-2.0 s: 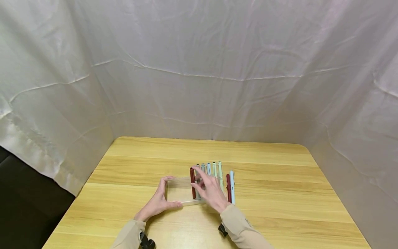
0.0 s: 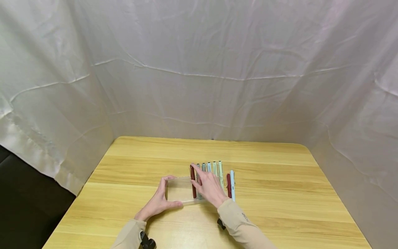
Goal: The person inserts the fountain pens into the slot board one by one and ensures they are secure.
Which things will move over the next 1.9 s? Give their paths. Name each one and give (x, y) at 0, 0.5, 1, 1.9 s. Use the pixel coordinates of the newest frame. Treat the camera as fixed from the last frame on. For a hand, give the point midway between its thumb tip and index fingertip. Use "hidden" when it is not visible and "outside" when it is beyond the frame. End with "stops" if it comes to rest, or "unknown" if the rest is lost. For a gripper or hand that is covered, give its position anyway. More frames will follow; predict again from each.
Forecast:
right hand: (192, 173) (194, 174) (198, 176) (220, 175)

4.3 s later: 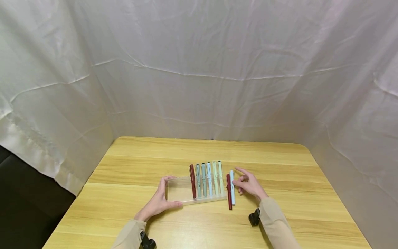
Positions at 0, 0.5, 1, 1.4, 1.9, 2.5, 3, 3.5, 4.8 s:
light blue fountain pen: (233, 187) (233, 187) (235, 188) (236, 189) (236, 190) (236, 189) (235, 187) (232, 185) (212, 181)
right hand: (235, 175) (234, 175) (234, 177) (234, 178) (236, 179) (236, 177) (236, 173) (235, 171) (215, 172)

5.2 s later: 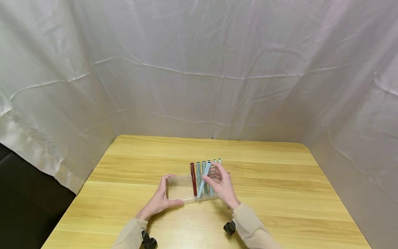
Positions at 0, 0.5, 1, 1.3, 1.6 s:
light blue fountain pen: (204, 179) (196, 178) (192, 181) (190, 182) (189, 183)
right hand: (207, 170) (198, 171) (192, 174) (190, 175) (189, 176)

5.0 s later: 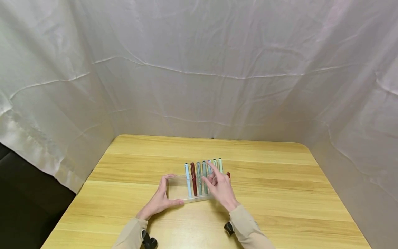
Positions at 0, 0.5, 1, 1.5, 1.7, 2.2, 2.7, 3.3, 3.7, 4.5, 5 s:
dark red fountain pen: (228, 176) (228, 176) (228, 176) (228, 176) (228, 176) (228, 176) (228, 176) (230, 191) stops
right hand: (205, 170) (219, 169) (231, 170) (234, 172) (233, 174) (230, 176) (229, 177) stops

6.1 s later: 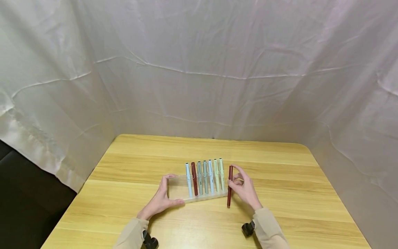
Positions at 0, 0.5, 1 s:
dark red fountain pen: (229, 187) (225, 183) (217, 181)
right hand: (230, 173) (227, 171) (219, 170)

